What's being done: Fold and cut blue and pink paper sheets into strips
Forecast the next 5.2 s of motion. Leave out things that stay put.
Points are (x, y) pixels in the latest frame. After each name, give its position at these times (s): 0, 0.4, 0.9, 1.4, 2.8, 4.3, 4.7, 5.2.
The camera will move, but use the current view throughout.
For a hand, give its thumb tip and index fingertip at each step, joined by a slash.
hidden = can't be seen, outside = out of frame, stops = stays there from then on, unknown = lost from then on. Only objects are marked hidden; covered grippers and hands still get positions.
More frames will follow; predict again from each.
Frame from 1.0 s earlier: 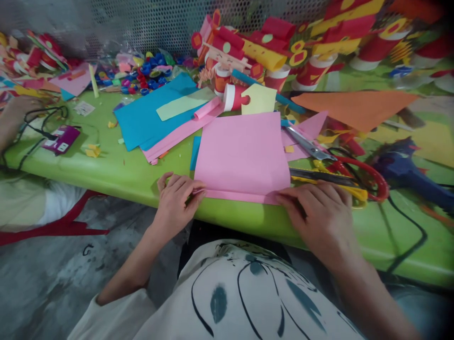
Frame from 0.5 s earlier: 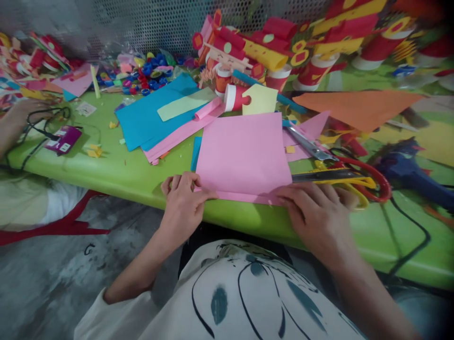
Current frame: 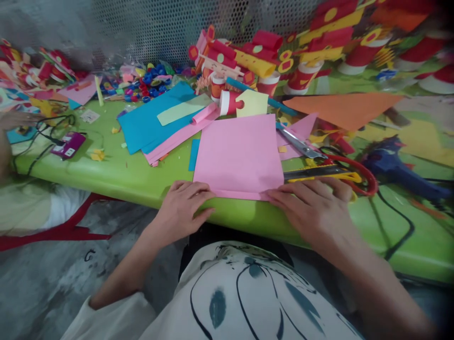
pink paper sheet: (238, 157) (238, 160) (238, 160) (237, 160) (236, 167) stops
left hand: (211, 203)/(214, 197) (203, 195)/(209, 197) (205, 187)/(209, 191) (200, 186)/(204, 187) (189, 193)/(190, 197) (190, 192)/(202, 196) (203, 211)/(206, 197) (232, 231)/(248, 192)
right hand: (277, 199)/(269, 194) (274, 197)/(272, 199) (272, 194)/(269, 194) (275, 194)/(266, 193) (275, 203)/(272, 204) (270, 199)/(278, 198) (275, 196)/(280, 201) (284, 201)/(276, 196)

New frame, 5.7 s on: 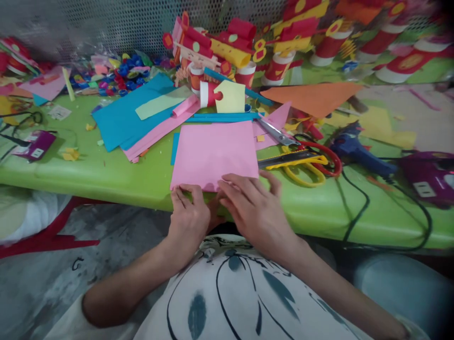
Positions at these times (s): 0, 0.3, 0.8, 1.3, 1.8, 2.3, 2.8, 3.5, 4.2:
pink paper sheet: (215, 156) (217, 156) (215, 157) (216, 154) (218, 150) (214, 146) (212, 148) (217, 147) (219, 147)
yellow and black utility knife: (289, 160) (289, 160) (289, 160) (289, 160) (289, 160) (289, 160) (289, 160) (301, 185) (289, 197)
left hand: (215, 209)/(214, 182) (211, 205)/(224, 182) (193, 209)/(185, 183) (226, 219)/(216, 182) (204, 187)/(213, 173) (198, 179)/(204, 176) (229, 180)/(234, 180) (228, 180)/(234, 183) (236, 214)/(239, 186)
right hand: (227, 198)/(215, 185) (217, 208)/(221, 178) (231, 208)/(229, 181) (236, 208)/(237, 184) (261, 187)/(259, 173) (250, 187)/(242, 181) (259, 187)/(250, 180) (311, 193)/(308, 176) (300, 207)/(289, 189)

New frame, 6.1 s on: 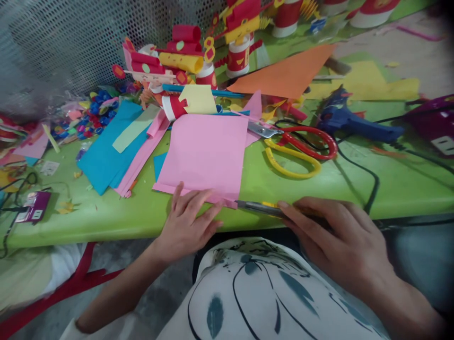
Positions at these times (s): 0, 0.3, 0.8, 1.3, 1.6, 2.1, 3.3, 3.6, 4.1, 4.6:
pink paper sheet: (204, 158) (201, 159) (201, 161) (200, 163) (200, 164) (199, 166) (201, 168) (201, 179) (203, 176) (204, 174)
yellow and black utility knife: (277, 210) (278, 212) (283, 205) (291, 205) (287, 208) (279, 213) (269, 211) (273, 204) (274, 207) (260, 216)
left hand: (214, 215)/(220, 205) (223, 228)/(223, 203) (212, 194)/(235, 193) (220, 195)/(245, 190) (220, 194)/(245, 189) (221, 194)/(246, 189) (237, 183)/(251, 165) (227, 205)/(246, 191) (216, 214)/(236, 186) (218, 212)/(237, 185)
right hand: (293, 218)/(280, 204) (291, 222)/(280, 203) (300, 215)/(282, 196) (307, 216)/(288, 197) (302, 220)/(284, 200) (294, 226)/(280, 207) (283, 220)/(270, 203) (298, 211)/(274, 196) (308, 215)/(274, 199) (279, 226)/(261, 207)

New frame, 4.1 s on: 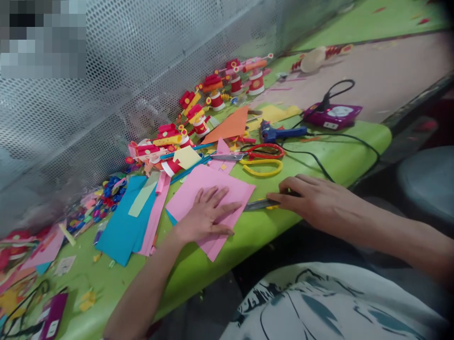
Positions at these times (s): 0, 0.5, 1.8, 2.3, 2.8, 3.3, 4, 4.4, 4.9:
yellow and black utility knife: (270, 203) (265, 214) (252, 228) (252, 230) (247, 237) (243, 240) (247, 251) (277, 191) (262, 167)
left hand: (235, 233)/(239, 203) (235, 231)/(238, 202) (220, 226)/(230, 215) (219, 253)/(228, 226) (219, 254)/(226, 224) (219, 253)/(226, 223) (212, 238)/(225, 223) (219, 247)/(217, 218) (215, 240)/(211, 235)
right hand: (294, 198)/(267, 198) (282, 215)/(263, 208) (265, 232)/(251, 222) (265, 232)/(249, 222) (260, 240)/(243, 230) (258, 241)/(242, 232) (265, 251)/(246, 242) (295, 197)/(275, 180) (270, 173)/(259, 163)

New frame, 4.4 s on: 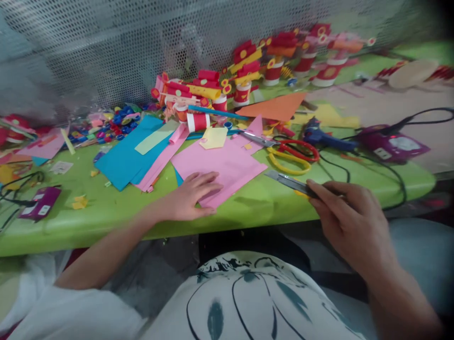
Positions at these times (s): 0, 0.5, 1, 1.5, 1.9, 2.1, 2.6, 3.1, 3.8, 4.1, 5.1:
pink paper sheet: (218, 169) (217, 171) (217, 171) (217, 171) (217, 171) (218, 167) (213, 174) (207, 174) stops
yellow and black utility knife: (302, 188) (295, 161) (292, 151) (309, 145) (301, 149) (293, 152) (284, 151) (286, 157) stops
folded pink paper strip: hidden (249, 197) (240, 200) (220, 133) (220, 137) (222, 144) stops
left hand: (216, 212)/(223, 188) (215, 205)/(213, 199) (214, 179)/(209, 186) (199, 130)/(194, 134) (198, 144)/(192, 135) (244, 208)/(230, 187) (212, 213)/(210, 205) (190, 212)/(191, 213) (186, 206)/(179, 215) (185, 207)/(187, 198) (252, 204)/(240, 189)
right hand: (313, 201)/(310, 177) (299, 171)/(293, 156) (299, 165)/(297, 143) (310, 165)/(325, 136) (305, 166)/(315, 139) (301, 168)/(298, 147) (281, 163)/(278, 153) (250, 185)/(241, 185) (245, 183)/(244, 180) (245, 180)/(244, 174) (264, 179)/(254, 177)

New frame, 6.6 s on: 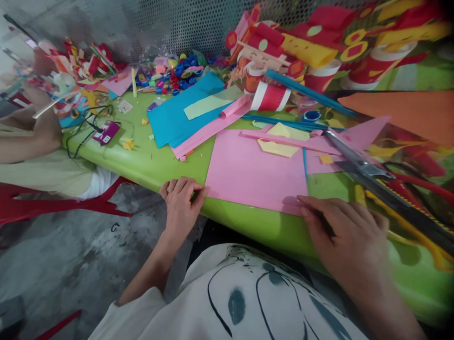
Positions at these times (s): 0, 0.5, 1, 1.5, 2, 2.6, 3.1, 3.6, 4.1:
left hand: (205, 186)/(201, 192) (206, 185)/(226, 177) (253, 219)/(263, 201) (203, 206)/(211, 193) (257, 233)/(258, 206) (260, 234)/(265, 208) (205, 198)/(211, 193) (201, 197)/(208, 196) (202, 187)/(204, 192)
right hand: (304, 209)/(298, 200) (305, 209)/(288, 205) (308, 211)/(288, 208) (306, 210)/(289, 210) (324, 217)/(301, 211) (329, 240)/(327, 222) (300, 220)/(277, 208) (307, 219)/(289, 206) (303, 203)/(297, 197)

